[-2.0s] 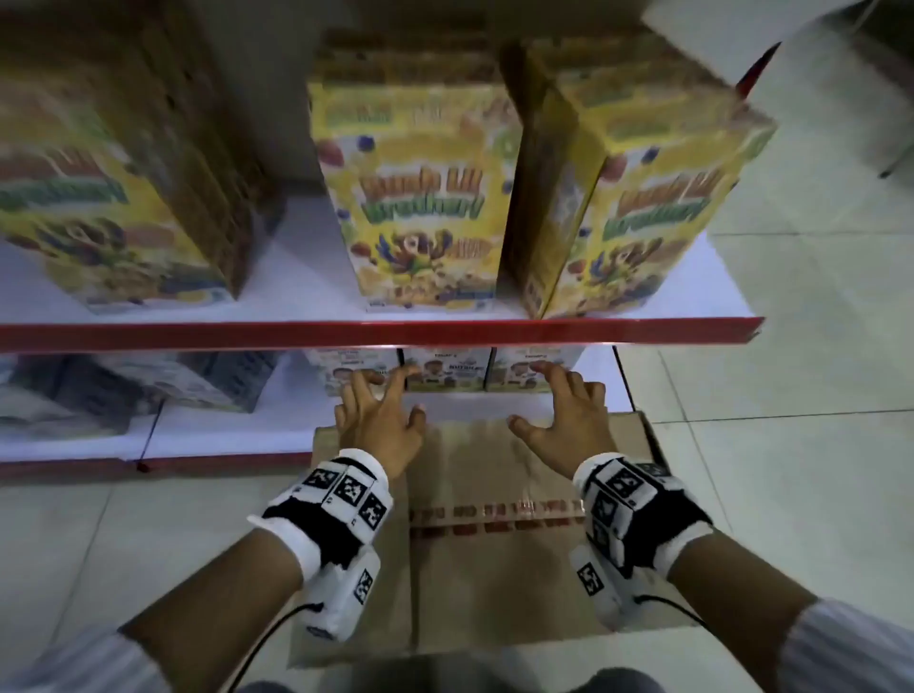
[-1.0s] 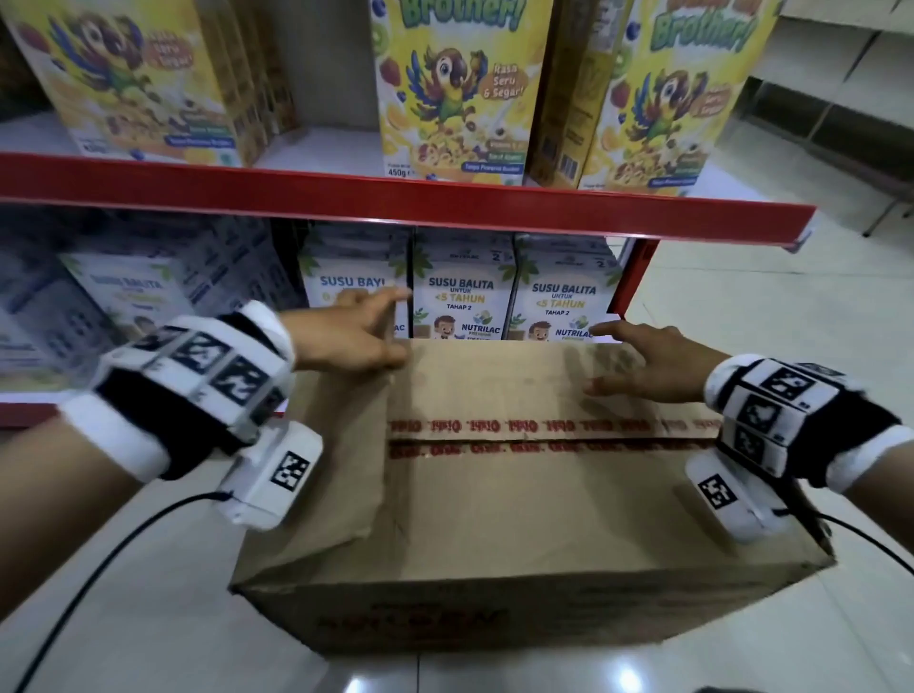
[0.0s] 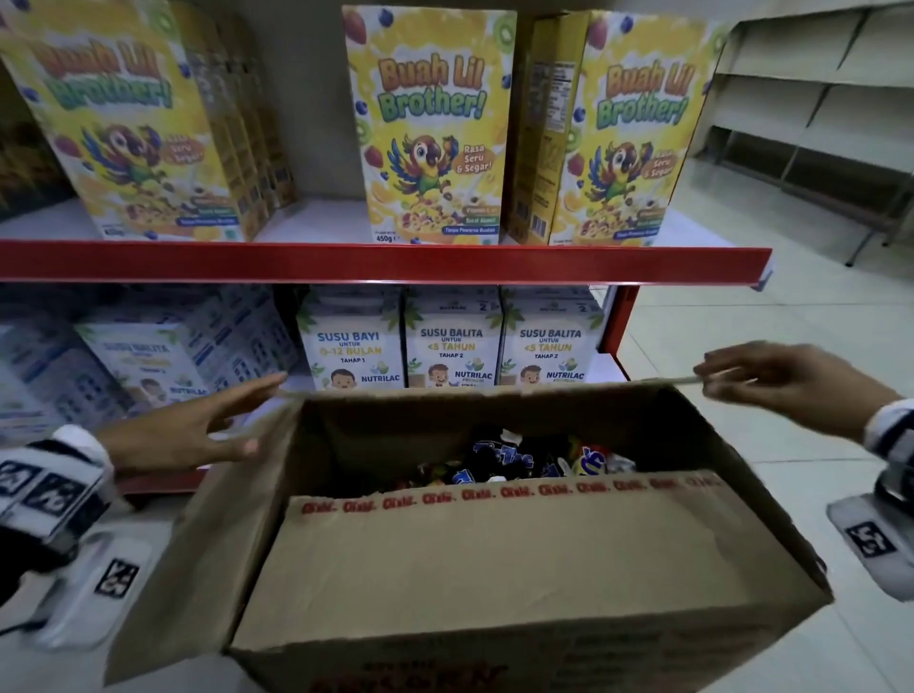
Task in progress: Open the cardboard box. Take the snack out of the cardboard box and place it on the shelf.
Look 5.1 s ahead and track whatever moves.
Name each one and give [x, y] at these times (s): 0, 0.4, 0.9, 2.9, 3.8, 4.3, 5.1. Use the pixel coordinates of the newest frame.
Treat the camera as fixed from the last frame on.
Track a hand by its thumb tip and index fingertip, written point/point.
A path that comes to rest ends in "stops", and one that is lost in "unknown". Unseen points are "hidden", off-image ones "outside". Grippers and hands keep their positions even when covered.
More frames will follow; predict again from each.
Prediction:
brown cardboard box: [507, 536] [517, 491] [505, 502] [499, 630] [519, 554] stops
black TicTac snack packet: [500, 453] [500, 453] [500, 453] [500, 453] [480, 454] [455, 399] [439, 320]
black TicTac snack packet: [550, 457] [550, 457] [550, 457] [550, 457] [550, 457] [550, 457] [560, 403]
left hand: [276, 452]/[282, 376] [325, 360]/[338, 386] [295, 370]/[266, 310] outside [419, 418]/[421, 430] [434, 382]/[441, 373] [416, 304]/[416, 292]
right hand: [707, 397]/[694, 378] [659, 341]/[656, 360] [651, 373]/[663, 329] outside/[735, 690] [482, 460]/[485, 447] [469, 359]/[466, 359] [578, 381]/[571, 358]

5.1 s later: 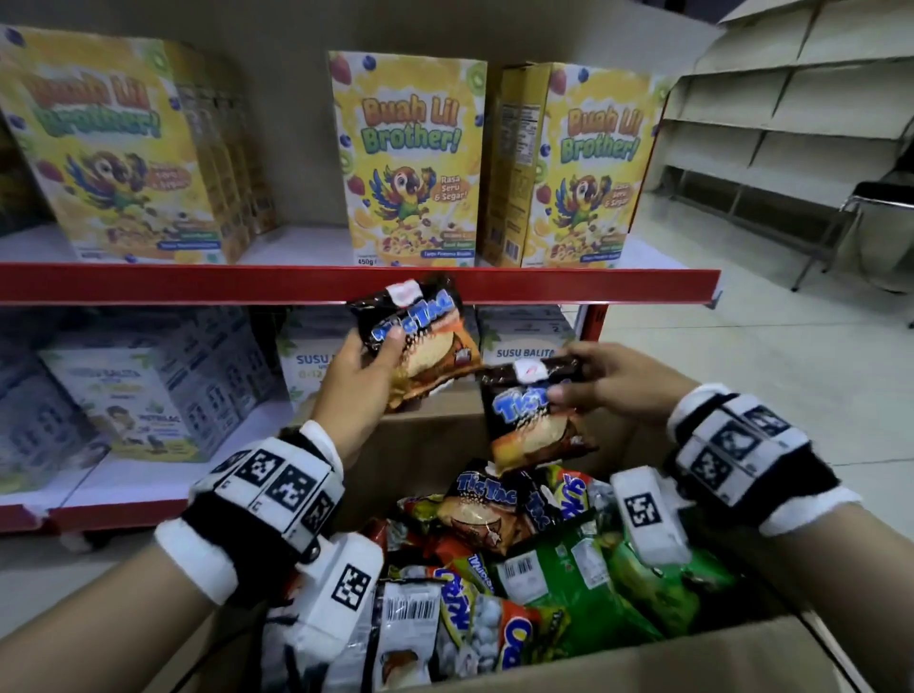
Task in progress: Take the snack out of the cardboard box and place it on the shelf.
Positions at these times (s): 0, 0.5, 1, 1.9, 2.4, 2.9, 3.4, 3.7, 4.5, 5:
black TicTac snack packet: [417, 339] [489, 345] [423, 344] [416, 347] [422, 353] [434, 355] [413, 342] [424, 333] [394, 56] hidden
black TicTac snack packet: [534, 412] [547, 365] [480, 358] [455, 348] [457, 361] [468, 363] [448, 357] [460, 344] [435, 68] hidden
black TicTac snack packet: [538, 503] [538, 503] [521, 501] [524, 351] [524, 369] [531, 385] [519, 358] [532, 344] [515, 2] hidden
left hand: [396, 322]/[395, 311] [531, 347]/[505, 337] [467, 360]/[433, 325] [469, 357]/[447, 340] [484, 382]/[463, 345] [508, 402]/[477, 345] [475, 367]/[465, 332] [466, 358]/[457, 330] [446, 101]/[431, 105] unknown
right hand: [551, 392]/[543, 370] [555, 344]/[561, 330] [494, 490]/[499, 466] [532, 345]/[536, 320] [524, 357]/[527, 333] [514, 344]/[524, 342] [515, 351]/[509, 343] [525, 332]/[522, 326] [511, 100]/[515, 104] unknown

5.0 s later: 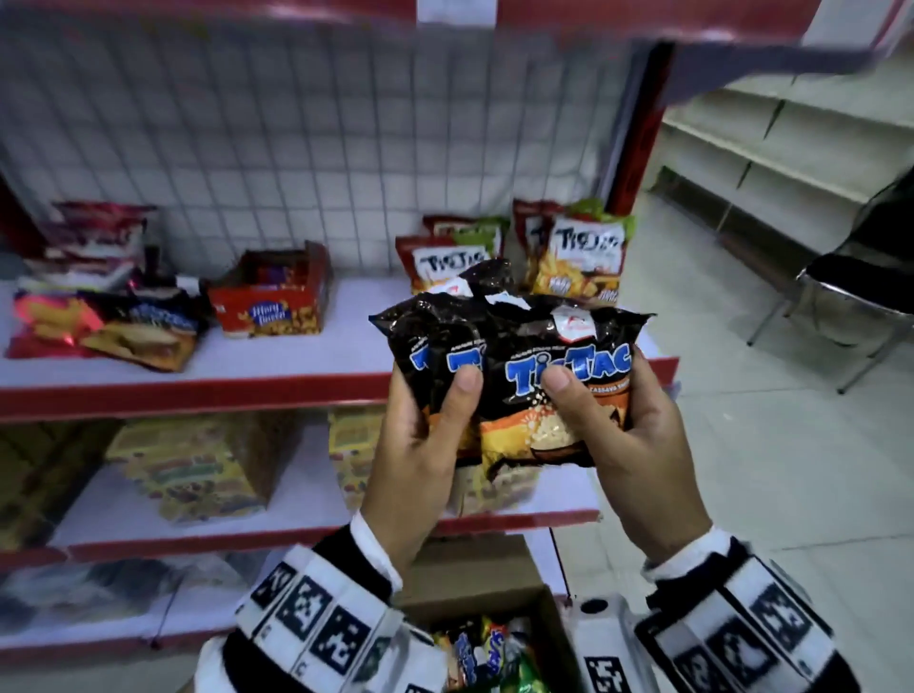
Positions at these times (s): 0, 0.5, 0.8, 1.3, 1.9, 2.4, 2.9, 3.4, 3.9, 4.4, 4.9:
black TicTac snack packet: [411, 354] outside hidden hidden outside outside outside outside outside outside outside
black TicTac snack packet: [460, 372] outside hidden hidden outside outside outside outside outside stops
black TicTac snack packet: [557, 389] hidden hidden hidden outside outside outside stops
left hand: [470, 385]/[460, 327] outside unknown

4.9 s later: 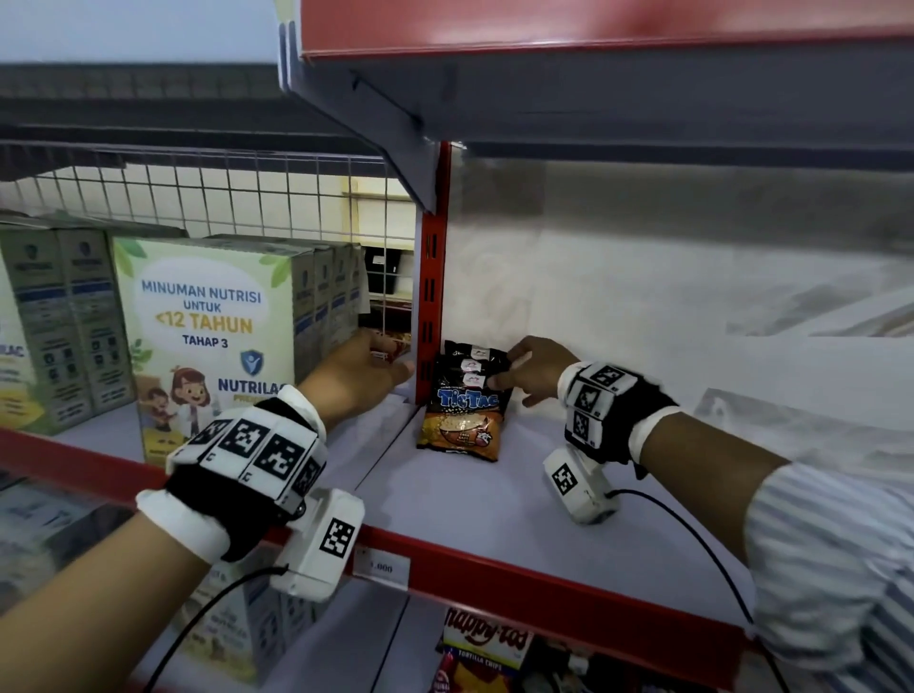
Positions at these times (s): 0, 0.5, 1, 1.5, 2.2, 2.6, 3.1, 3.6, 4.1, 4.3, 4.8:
black TicTac snack packet: [464, 414] [490, 437] [490, 437] [490, 437] hidden hidden hidden hidden hidden hidden hidden
left hand: [413, 359]/[401, 346] [608, 330]/[611, 355] outside outside outside outside outside outside outside outside outside
right hand: [487, 384]/[503, 363] [687, 365]/[705, 363] outside outside outside outside outside outside outside outside outside

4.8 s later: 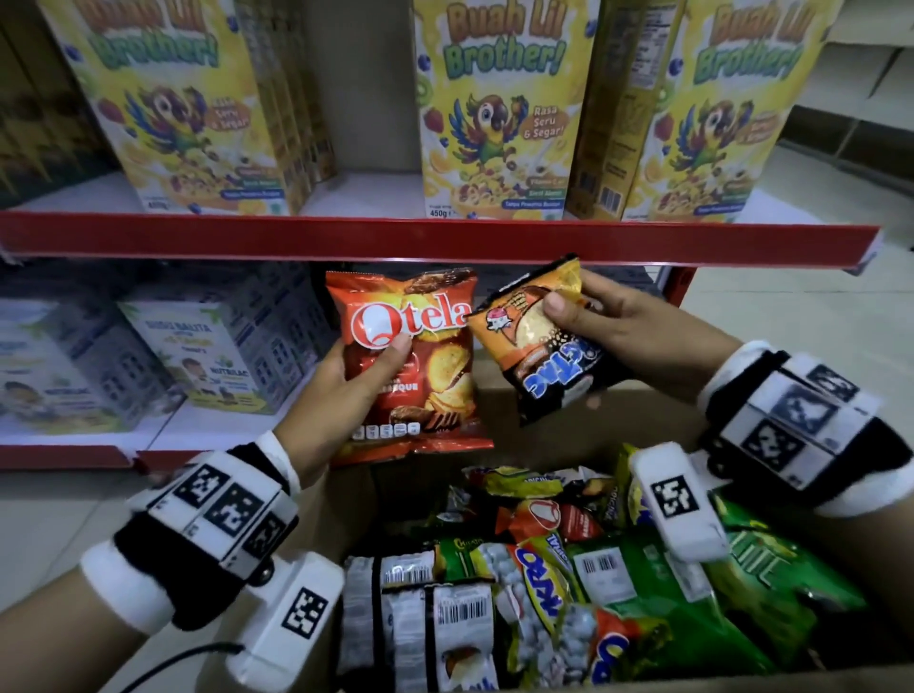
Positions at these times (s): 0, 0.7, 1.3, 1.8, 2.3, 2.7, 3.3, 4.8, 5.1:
black TicTac snack packet: [540, 339] [498, 347] [479, 379] [418, 339] [392, 328] [386, 303] [398, 286] outside hidden
red Qtela chips bag: [407, 364] [384, 343] [409, 376] [346, 353] [316, 338] [345, 320] [350, 306] outside hidden
yellow Sukro snack packet: [536, 481] [536, 481] [536, 481] [495, 480] [527, 394] [448, 301] [482, 310] outside hidden
left hand: [408, 336]/[405, 322] [366, 287]/[387, 298] [450, 376]/[458, 349] [389, 339]/[386, 318] [362, 321]/[350, 307] [403, 318]/[399, 293] [406, 308]/[376, 278] outside unknown
right hand: [546, 303]/[523, 294] [516, 355]/[503, 288] [493, 357]/[494, 311] [498, 491]/[500, 455] [516, 369]/[524, 383] [456, 380]/[445, 283] [494, 310]/[534, 217] outside unknown

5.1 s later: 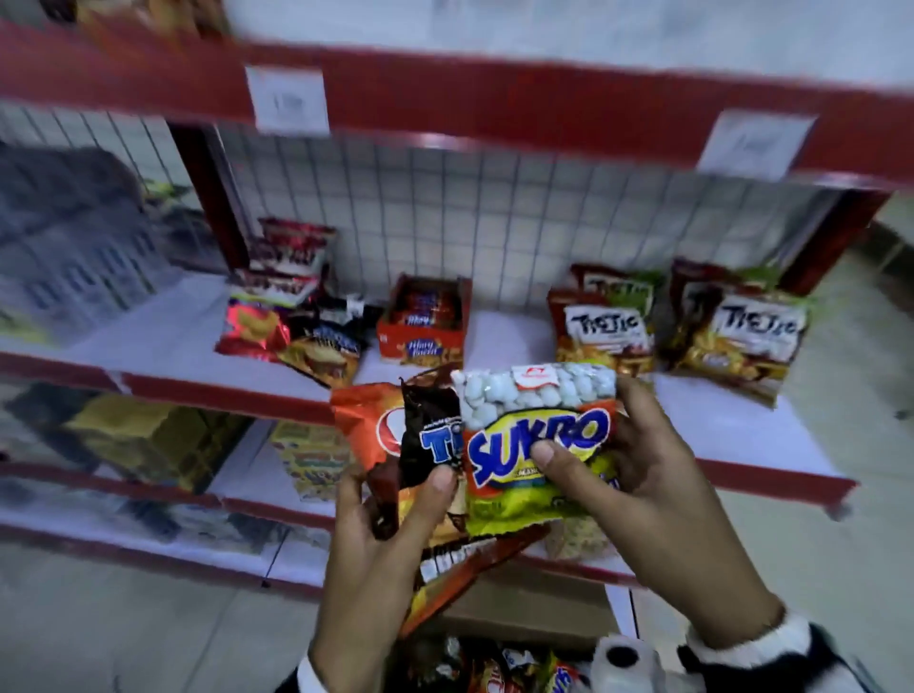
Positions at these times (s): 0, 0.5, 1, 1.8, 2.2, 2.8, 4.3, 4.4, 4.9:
black TicTac snack packet: [431, 457] [536, 108] outside outside outside outside outside stops
red Qtela chips bag: [380, 450] [396, 16] outside outside outside outside outside outside outside
yellow Sukro snack packet: [540, 446] hidden outside outside outside outside stops
left hand: [450, 496]/[411, 432] [631, 102]/[476, 48] outside outside outside outside [179, 6]/[182, 29] [171, 4]/[177, 29] [175, 17]/[180, 44]
right hand: [553, 460]/[563, 386] outside outside outside outside outside outside outside outside

